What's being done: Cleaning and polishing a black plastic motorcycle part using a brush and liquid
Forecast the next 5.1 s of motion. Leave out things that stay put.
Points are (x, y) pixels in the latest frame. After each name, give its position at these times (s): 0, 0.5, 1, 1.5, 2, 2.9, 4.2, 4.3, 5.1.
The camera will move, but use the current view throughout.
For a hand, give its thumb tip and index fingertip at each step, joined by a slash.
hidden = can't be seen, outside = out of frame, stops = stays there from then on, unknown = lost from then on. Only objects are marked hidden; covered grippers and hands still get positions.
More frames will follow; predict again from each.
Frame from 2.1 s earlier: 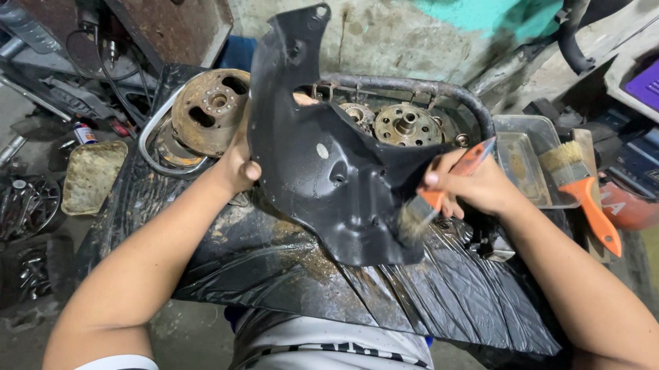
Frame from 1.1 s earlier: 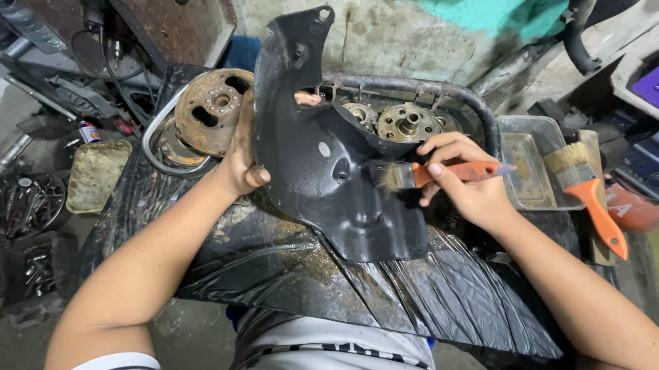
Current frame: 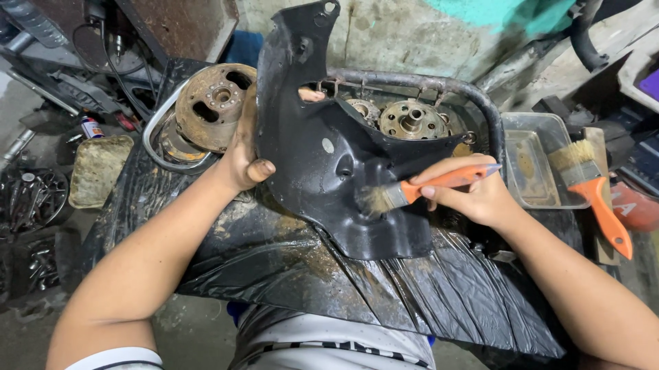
black plastic motorcycle cover: (334, 156) (336, 158) (335, 158) (335, 155) (337, 155) (343, 155) stops
orange paintbrush with blue tip: (428, 185) (461, 191) (460, 190) (443, 188) (443, 191) (456, 196) (401, 215) (401, 215) (410, 230)
left hand: (272, 169)/(273, 78) (278, 165)/(264, 75) (273, 173)/(268, 81) (276, 165)/(261, 79) (277, 160)/(263, 76) (296, 192)/(308, 157) (294, 156)/(291, 161) (295, 156)/(296, 157) (300, 157)/(307, 136)
right hand: (422, 192)/(417, 186) (446, 193)/(441, 193) (446, 189)/(445, 194) (429, 188)/(425, 180) (431, 187)/(432, 187) (447, 189)/(443, 198) (385, 227)/(377, 220) (385, 227)/(377, 222) (392, 230)/(388, 234)

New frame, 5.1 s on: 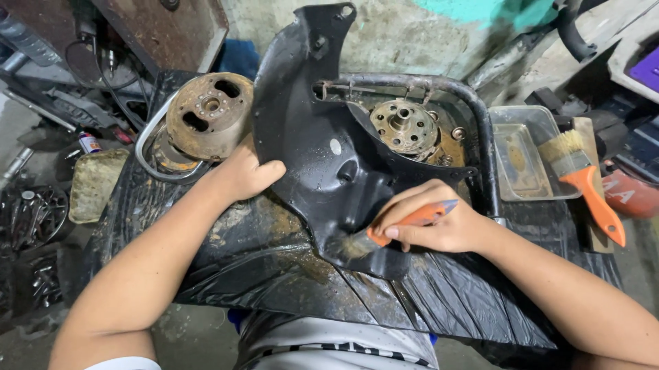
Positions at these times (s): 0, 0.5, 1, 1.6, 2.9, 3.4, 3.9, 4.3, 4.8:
orange paintbrush with blue tip: (397, 228) (391, 211) (401, 227) (399, 215) (441, 193) (450, 197) (445, 201) (446, 197) (423, 237)
right hand: (380, 229)/(376, 233) (382, 212)/(376, 217) (385, 231)/(383, 237) (386, 216)/(381, 222) (420, 189)/(427, 202) (424, 195)/(439, 203) (421, 201)/(430, 207) (423, 191)/(434, 197) (401, 240)/(412, 250)

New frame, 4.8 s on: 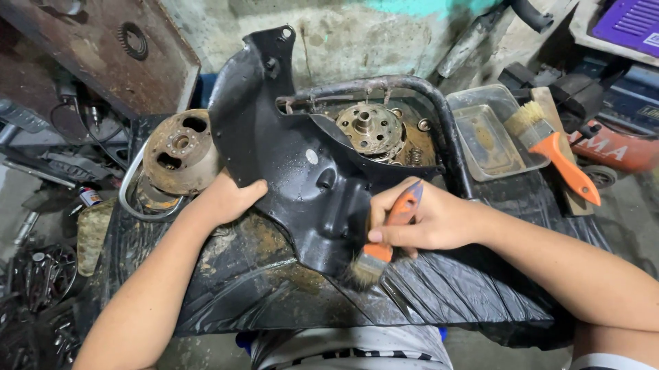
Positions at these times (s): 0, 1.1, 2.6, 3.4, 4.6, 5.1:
orange paintbrush with blue tip: (389, 232) (414, 201) (402, 205) (363, 230) (361, 226) (360, 223)
right hand: (368, 239)/(381, 246) (392, 203)/(412, 201) (379, 204)/(394, 213) (347, 241)/(348, 241) (351, 234)/(339, 231) (351, 225)/(344, 222)

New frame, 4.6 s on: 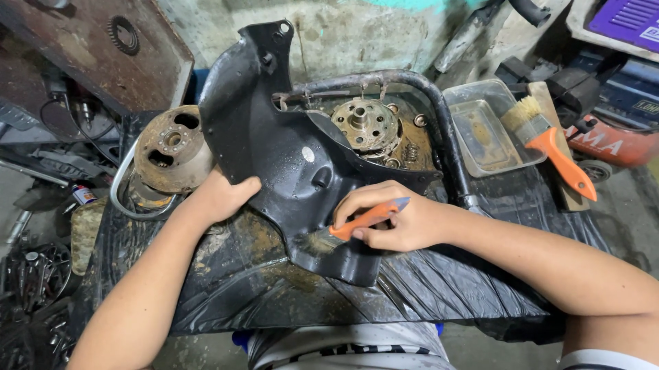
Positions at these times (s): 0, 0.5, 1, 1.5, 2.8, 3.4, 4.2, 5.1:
orange paintbrush with blue tip: (356, 224) (356, 221) (356, 226) (352, 211) (351, 209) (348, 198) (336, 200) (332, 183)
left hand: (265, 176)/(264, 153) (262, 177)/(263, 156) (261, 176)/(263, 155) (259, 178)/(261, 159) (261, 177)/(262, 157) (261, 177)/(261, 156) (261, 178)/(264, 160) (256, 165)/(257, 149)
right hand: (346, 233)/(334, 229) (346, 223)/(340, 221) (346, 229)/(336, 230) (343, 219)/(330, 216) (345, 216)/(333, 214) (339, 202)/(328, 199) (337, 215)/(316, 194) (343, 208)/(323, 188)

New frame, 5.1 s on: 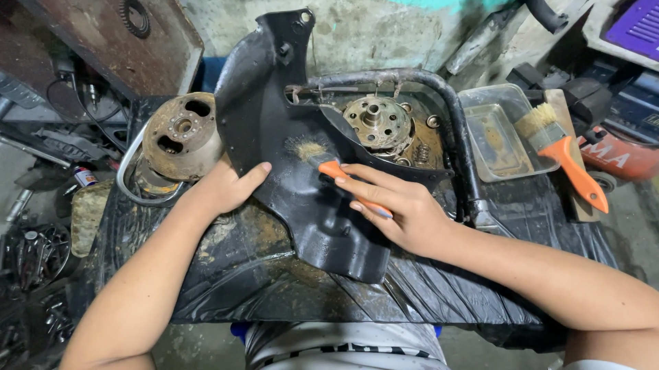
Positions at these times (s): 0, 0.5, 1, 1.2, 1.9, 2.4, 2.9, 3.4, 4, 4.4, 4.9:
orange paintbrush with blue tip: (344, 178) (325, 203) (328, 208) (330, 202) (331, 191) (348, 168) (350, 185) (325, 211) (350, 182) (352, 184) (357, 182)
left hand: (265, 156)/(266, 139) (279, 166)/(271, 137) (275, 173)/(272, 145) (272, 173)/(271, 148) (275, 175)/(273, 148) (273, 190)/(274, 170) (269, 172)/(274, 154) (275, 163)/(274, 150) stops
right hand: (354, 203)/(335, 182) (342, 224)/(319, 211) (349, 221)/(328, 208) (350, 213)/(329, 197) (351, 204)/(332, 185) (365, 189)/(352, 168) (363, 198)/(345, 184) (347, 228)/(326, 216) (364, 195)/(347, 181) (356, 206)/(347, 199) (359, 199)/(355, 188)

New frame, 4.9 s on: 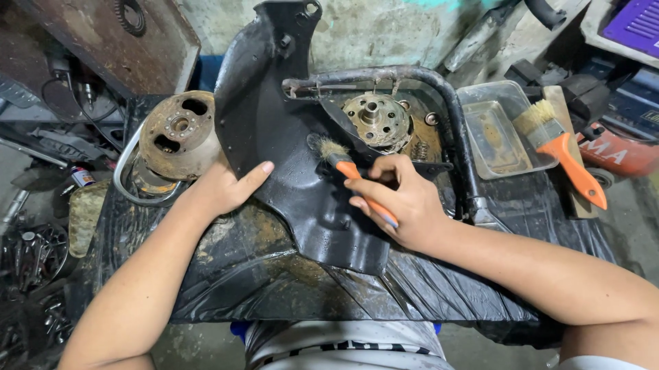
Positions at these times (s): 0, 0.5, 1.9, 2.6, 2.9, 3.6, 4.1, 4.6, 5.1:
orange paintbrush with blue tip: (356, 180) (364, 201) (365, 194) (372, 217) (378, 206) (398, 190) (404, 176) (414, 182) (423, 161)
right hand: (359, 196)/(354, 186) (360, 226)/(355, 206) (358, 208)/(348, 198) (373, 215)/(361, 221) (380, 191)/(369, 202) (407, 167)/(392, 187) (396, 155)/(396, 177) (409, 163)/(405, 180) (431, 151)/(438, 160)

